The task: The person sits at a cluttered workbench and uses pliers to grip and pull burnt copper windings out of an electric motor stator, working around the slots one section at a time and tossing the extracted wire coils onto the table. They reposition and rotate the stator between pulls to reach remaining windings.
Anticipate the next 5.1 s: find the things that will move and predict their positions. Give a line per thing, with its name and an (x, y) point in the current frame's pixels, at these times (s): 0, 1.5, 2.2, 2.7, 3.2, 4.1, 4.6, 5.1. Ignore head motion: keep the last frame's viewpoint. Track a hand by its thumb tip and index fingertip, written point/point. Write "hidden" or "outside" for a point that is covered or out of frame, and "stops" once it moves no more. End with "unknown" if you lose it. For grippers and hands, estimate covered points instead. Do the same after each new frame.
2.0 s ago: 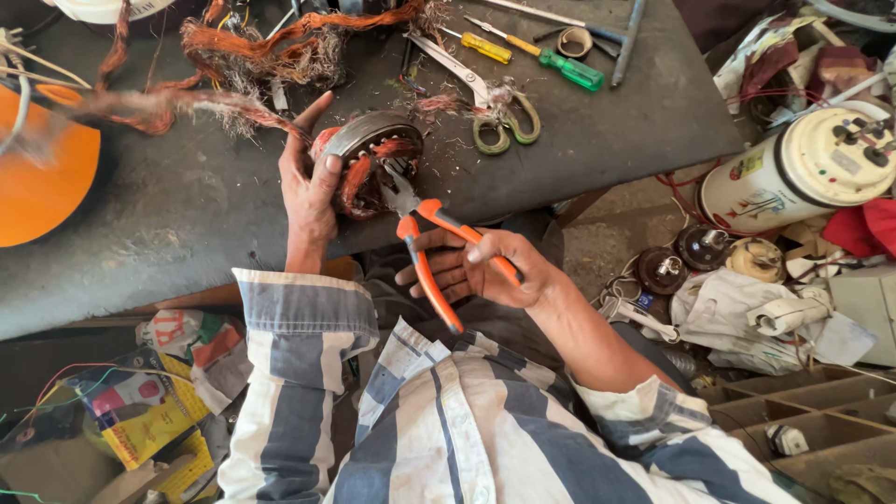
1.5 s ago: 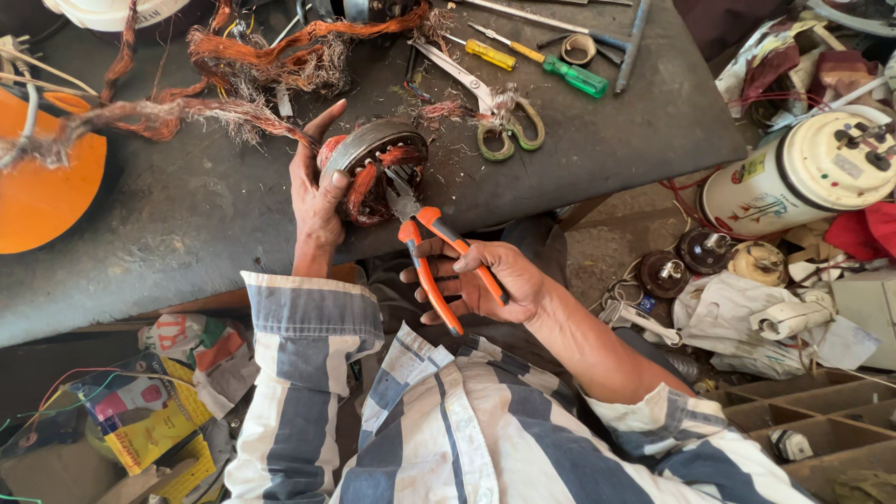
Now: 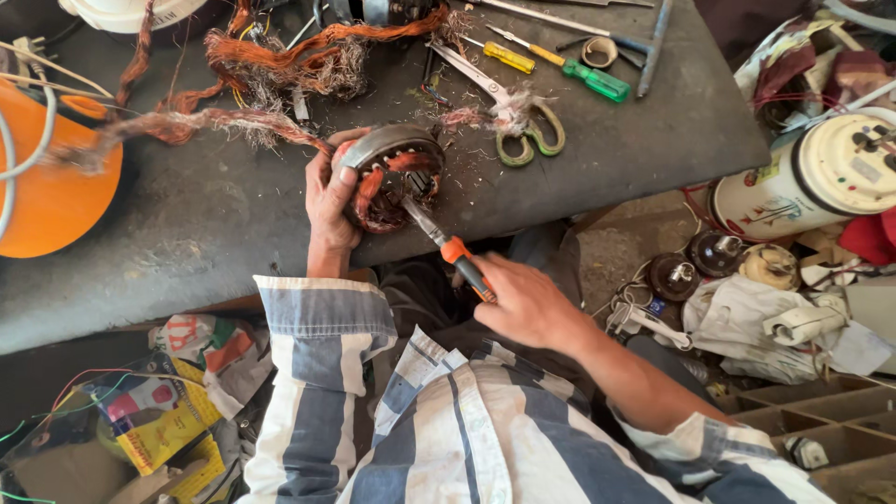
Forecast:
motor stator with copper windings: (392, 174) (397, 176) (403, 178) (402, 179) (405, 180) stops
orange-handled pliers: (454, 249) (455, 263) (483, 281) (460, 241) (452, 244) (464, 225) (456, 226) (465, 239)
long copper wire bundle: (196, 122) (179, 131) (176, 138) (182, 123) (187, 117) (185, 123) (184, 126) (190, 122)
short frayed copper wire bundle: (483, 115) (492, 129) (500, 129) (512, 139) (517, 145) (518, 146) (518, 146) (524, 161)
left hand: (349, 173)/(363, 131) (355, 175)/(371, 138) (365, 181)/(380, 128) (369, 194)/(388, 125) (374, 196)/(393, 128) (377, 204)/(396, 124) stops
right hand: (486, 310)/(471, 269) (472, 311)/(454, 278) (528, 334)/(488, 311) (521, 269)/(459, 264) (501, 276)/(452, 269) (523, 249)/(462, 238) (505, 262)/(464, 259) (517, 296)/(483, 282)

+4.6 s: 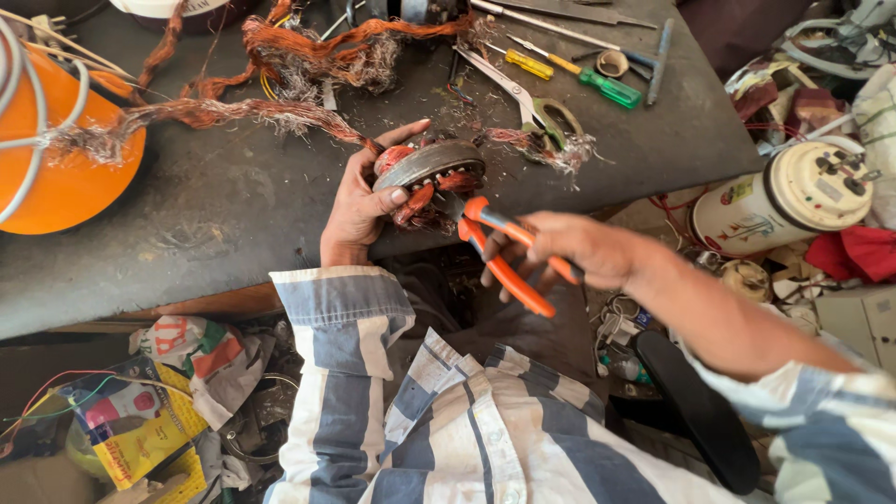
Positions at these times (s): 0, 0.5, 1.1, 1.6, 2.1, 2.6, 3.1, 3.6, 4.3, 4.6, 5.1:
motor stator with copper windings: (430, 178) (432, 182) (429, 179) (428, 172) (427, 167) (428, 164) (426, 163) (416, 152) (425, 155) stops
orange-handled pliers: (476, 221) (481, 236) (497, 294) (589, 246) (582, 113) stops
long copper wire bundle: (217, 109) (224, 105) (228, 109) (233, 94) (232, 99) (234, 100) (308, 106) (440, 218) (428, 196) (486, 242) (567, 189)
short frayed copper wire bundle: (539, 146) (545, 162) (539, 156) (533, 138) (503, 131) (505, 118) (513, 132) (497, 101) (497, 95) (518, 107) (510, 100)
left hand: (405, 199)/(420, 126) (406, 196)/(422, 128) (403, 191)/(418, 127) (394, 176)/(416, 123) (399, 163)/(416, 109) (401, 153)/(420, 97) (405, 126)/(399, 107) (380, 101)/(369, 90) (401, 119)/(379, 93) (432, 131)/(380, 81) (420, 115)/(381, 71)
right hand: (527, 255)/(481, 256) (533, 292)/(497, 279) (542, 361)/(518, 335) (614, 308)/(589, 277) (531, 195)/(543, 160) (413, 244)/(427, 202) (451, 209)/(450, 188) (470, 252)/(475, 242) (455, 223)/(446, 207) (528, 292)/(529, 277) (654, 254)/(619, 263)

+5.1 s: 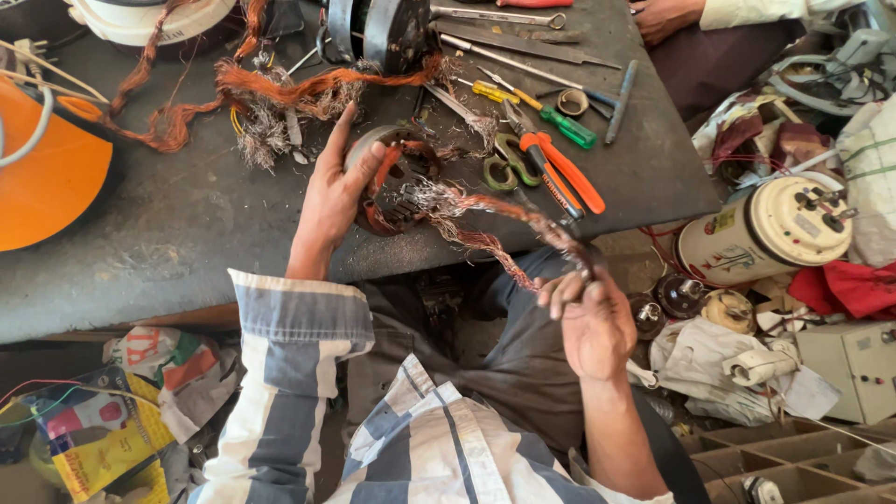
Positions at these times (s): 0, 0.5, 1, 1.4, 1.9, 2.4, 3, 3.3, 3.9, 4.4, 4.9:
motor stator with copper windings: (393, 179) (414, 183) (434, 196) (441, 195) stops
long copper wire bundle: (525, 221) (611, 268) (631, 282) (625, 292) (617, 311) (609, 303) (602, 292) (599, 308) (638, 337) (628, 329) (623, 314)
short frayed copper wire bundle: (477, 132) (496, 152) (513, 188) (516, 180) stops
left hand: (384, 146)/(352, 101) (428, 166)/(386, 88) (455, 190)/(422, 98) (469, 187)/(435, 97) (466, 186)/(434, 99) (458, 185)/(419, 95) (465, 184)/(425, 93) (463, 188)/(426, 97) (468, 180)/(428, 93) stops
right hand: (606, 289)/(573, 296) (676, 266)/(648, 270) (690, 274)/(670, 278) (636, 293)/(641, 306) (464, 240)/(475, 226) (467, 218)/(477, 214) (471, 216)/(478, 212) (467, 227)/(474, 225) (486, 260)/(482, 241) (462, 245)/(484, 216) (471, 218)/(471, 232)

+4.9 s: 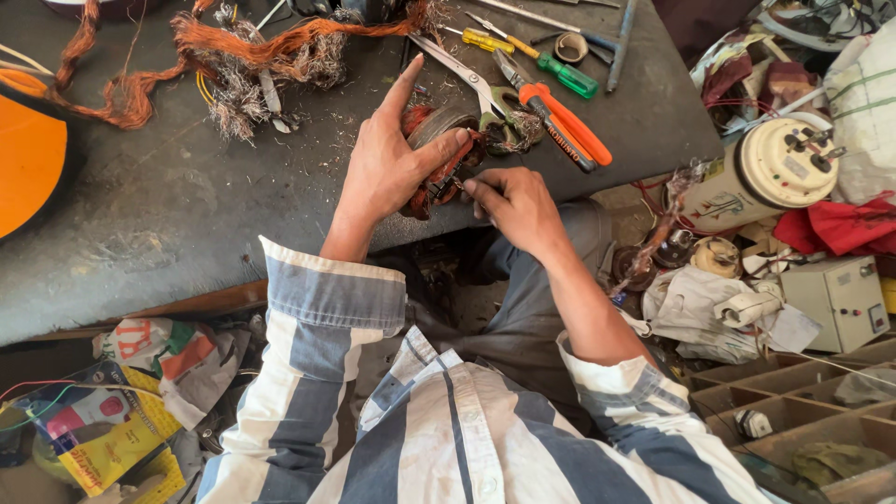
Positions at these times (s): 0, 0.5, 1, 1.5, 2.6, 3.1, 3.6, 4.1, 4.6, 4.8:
motor stator with copper windings: (441, 157) (431, 161) (425, 175) (432, 171) (434, 165) (455, 154) stops
long copper wire bundle: (633, 272) (641, 269) (519, 277) (519, 277) (519, 277) (499, 221) (482, 190) (475, 196) (616, 285) (633, 239)
short frayed copper wire bundle: (519, 134) (519, 134) (518, 161) (501, 88) (446, 42) stops
left hand: (464, 137)/(419, 54) (449, 145)/(409, 55) (434, 189)/(412, 88) (444, 187)/(444, 123) (451, 167)/(437, 83) (488, 131)/(456, 87) (485, 120)/(457, 92) stops
right hand: (470, 183)/(471, 198) (488, 224)/(492, 196) (491, 225)/(508, 190) (499, 92)/(502, 77) (498, 164)/(491, 143) (483, 222)/(488, 205) (503, 195)/(493, 180) (480, 199)/(485, 201) (465, 199)/(471, 197) (469, 198)/(471, 193)

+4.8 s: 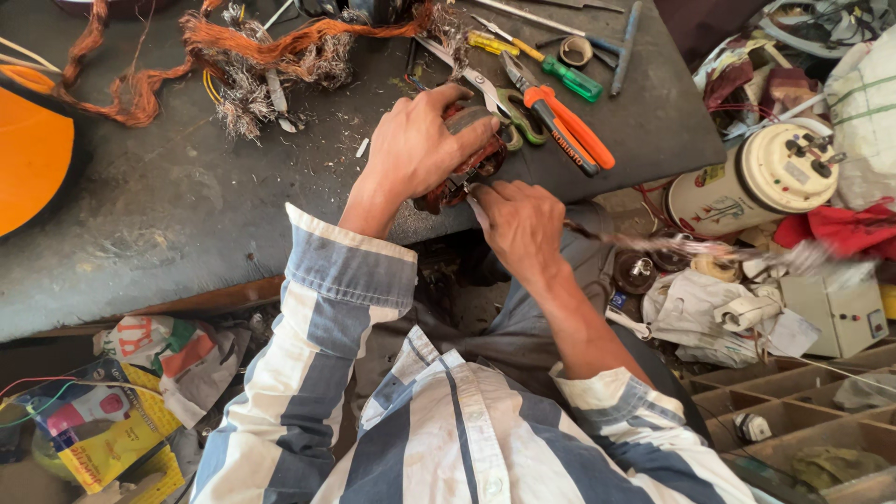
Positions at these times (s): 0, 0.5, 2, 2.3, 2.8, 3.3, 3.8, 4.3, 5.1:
motor stator with copper windings: (465, 151) (477, 154) (480, 149) (472, 154) (470, 162) (483, 161) (482, 159) (471, 164) (469, 157)
orange-handled pliers: (546, 106) (546, 106) (546, 106) (546, 106) (546, 106) (546, 106) (546, 106) (546, 106) (576, 89)
long copper wire bundle: (637, 244) (653, 230) (612, 195) (619, 203) (610, 29) outside (426, 17) stops
short frayed copper wire bundle: (449, 35) (449, 35) (449, 35) (449, 35) (420, 43) (333, 124) (328, 165) (430, 237) (430, 237)
left hand: (494, 124)/(463, 99) (507, 133)/(473, 100) (505, 126)/(470, 105) (496, 125)/(467, 98) (478, 127)/(468, 83) (496, 103)/(455, 75) (494, 111)/(459, 98) (474, 107)/(411, 49) (460, 102)/(387, 50)
right hand: (473, 200)/(476, 194) (481, 201)/(492, 193) (476, 191)/(485, 186) (494, 225)/(491, 186) (518, 142)/(516, 149) (511, 76)/(483, 66) (476, 199)/(506, 96) (489, 188)/(502, 100) (588, 131)/(595, 123)

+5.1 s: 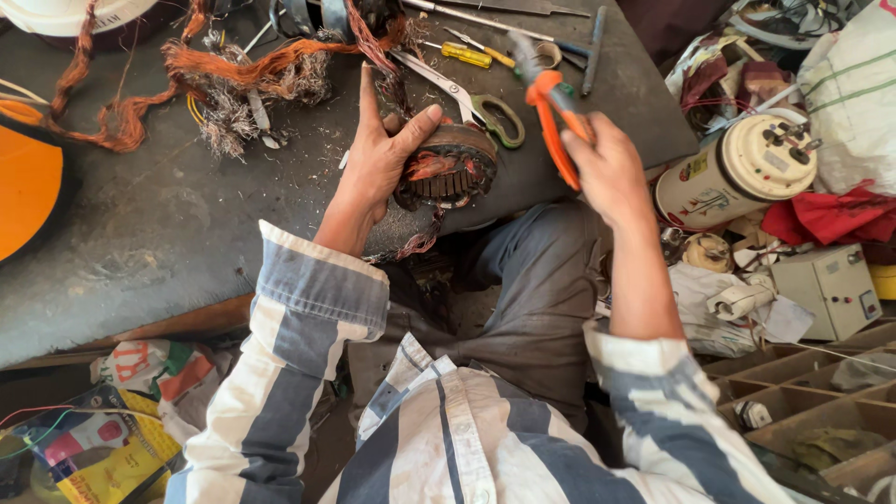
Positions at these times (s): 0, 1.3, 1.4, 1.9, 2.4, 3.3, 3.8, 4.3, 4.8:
motor stator with copper windings: (448, 164) (437, 167) (437, 167) (436, 171) (438, 180) (432, 167) (428, 171) (410, 168) (424, 168)
orange-handled pliers: (547, 94) (451, 227) (452, 228) (450, 232) (461, 244) (467, 243) (456, 244) (449, 259) (472, 269)
long copper wire bundle: (371, 45) (374, 63) (374, 63) (393, 43) (397, 53) (389, 75) (401, 67) (351, 72) (383, 63)
short frayed copper wire bundle: (417, 244) (398, 257) (399, 257) (403, 257) (421, 254) (414, 253) stops
left hand: (434, 111)/(363, 67) (418, 123)/(339, 74) (419, 124)/(338, 76) (418, 127)/(343, 72) (426, 141)/(350, 86) (399, 117)/(355, 86) (394, 122)/(345, 86) (354, 120)/(324, 99) (380, 126)/(329, 90)
right hand: (562, 132)/(569, 124) (495, 288)/(467, 265) (492, 287)/(465, 261) (486, 296)/(458, 268) (495, 316)/(472, 292) (531, 305)/(483, 282) (508, 320)/(484, 299) (470, 314)/(468, 275) (531, 332)/(476, 311)

